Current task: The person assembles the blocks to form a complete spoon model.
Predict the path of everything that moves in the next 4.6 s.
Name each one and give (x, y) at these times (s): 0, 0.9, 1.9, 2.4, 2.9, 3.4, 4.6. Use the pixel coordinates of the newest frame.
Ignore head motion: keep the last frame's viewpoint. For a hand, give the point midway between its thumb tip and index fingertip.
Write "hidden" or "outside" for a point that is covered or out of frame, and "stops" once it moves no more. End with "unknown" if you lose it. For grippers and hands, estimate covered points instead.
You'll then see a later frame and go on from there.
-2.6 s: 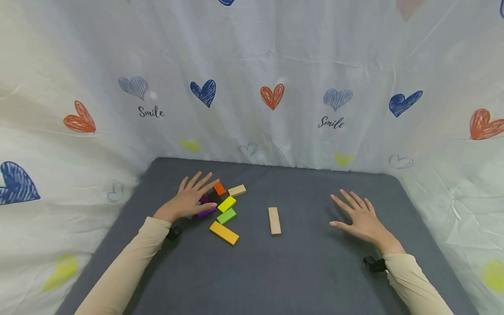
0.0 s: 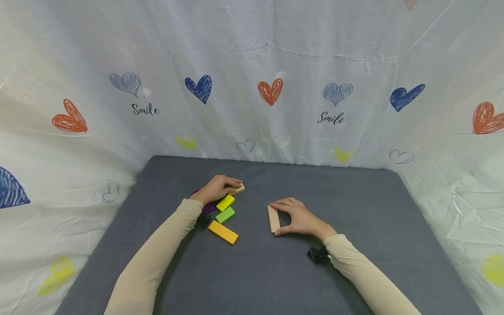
long plain wooden block: (274, 219) (282, 217) (302, 217) stops
right hand: (270, 219) (278, 216) (297, 217) stops

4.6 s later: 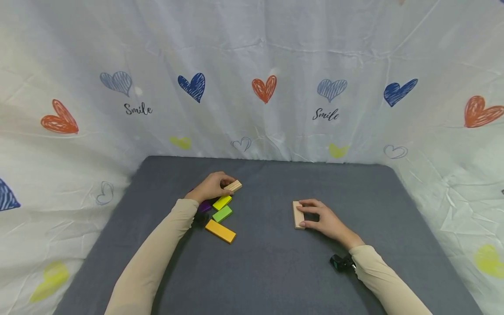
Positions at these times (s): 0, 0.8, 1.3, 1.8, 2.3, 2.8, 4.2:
short striped wooden block: (233, 186) (234, 187) (236, 187) (251, 184) (277, 186) (294, 193) (296, 196)
left hand: (231, 188) (227, 190) (229, 189) (244, 186) (270, 187) (287, 193) (289, 198)

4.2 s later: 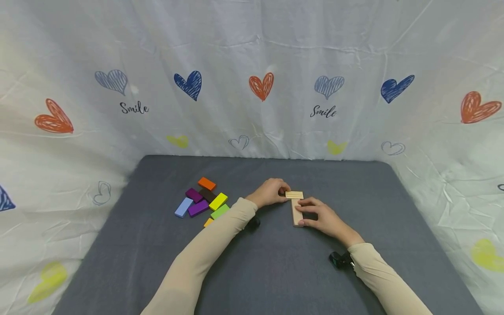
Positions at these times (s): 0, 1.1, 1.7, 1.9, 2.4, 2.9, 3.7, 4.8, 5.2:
long golden-yellow block: (208, 222) (208, 222) (208, 222) (208, 222) (208, 222) (219, 230) (219, 230) (241, 207) (256, 188)
left hand: (287, 196) (273, 190) (215, 195) (209, 210) (207, 225) (206, 226) (206, 226) (227, 207) (242, 189)

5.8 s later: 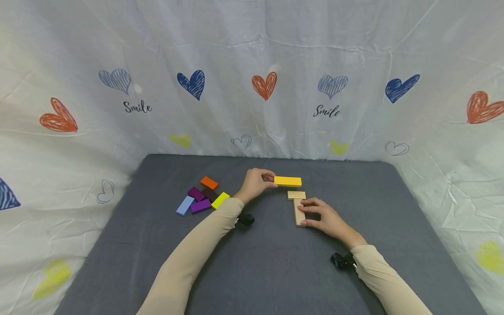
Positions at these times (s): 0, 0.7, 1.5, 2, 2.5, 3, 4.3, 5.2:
left hand: (274, 181) (282, 185) (282, 187) (282, 187) (282, 188) (282, 187) (279, 186) (217, 185)

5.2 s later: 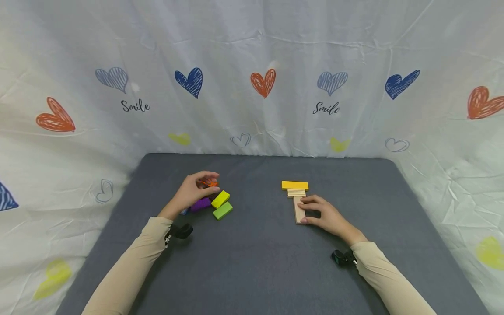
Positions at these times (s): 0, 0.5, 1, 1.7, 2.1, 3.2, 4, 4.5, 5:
small red-orange block: (209, 182) (209, 182) (209, 182) (209, 182) (209, 181) (231, 172) (275, 168) (280, 172) (280, 173)
left hand: (216, 183) (202, 195) (210, 190) (209, 180) (206, 181) (228, 172) (272, 169) (277, 172) (278, 174)

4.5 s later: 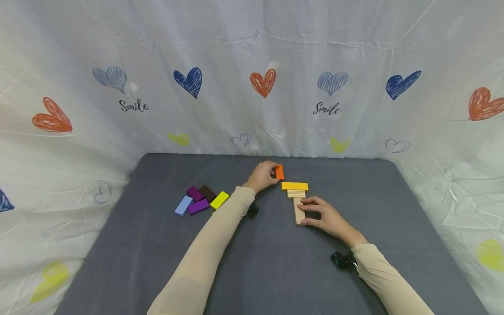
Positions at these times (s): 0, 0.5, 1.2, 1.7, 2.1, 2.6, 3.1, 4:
left hand: (276, 173) (278, 174) (278, 176) (278, 176) (278, 177) (270, 176) (235, 182) (190, 210)

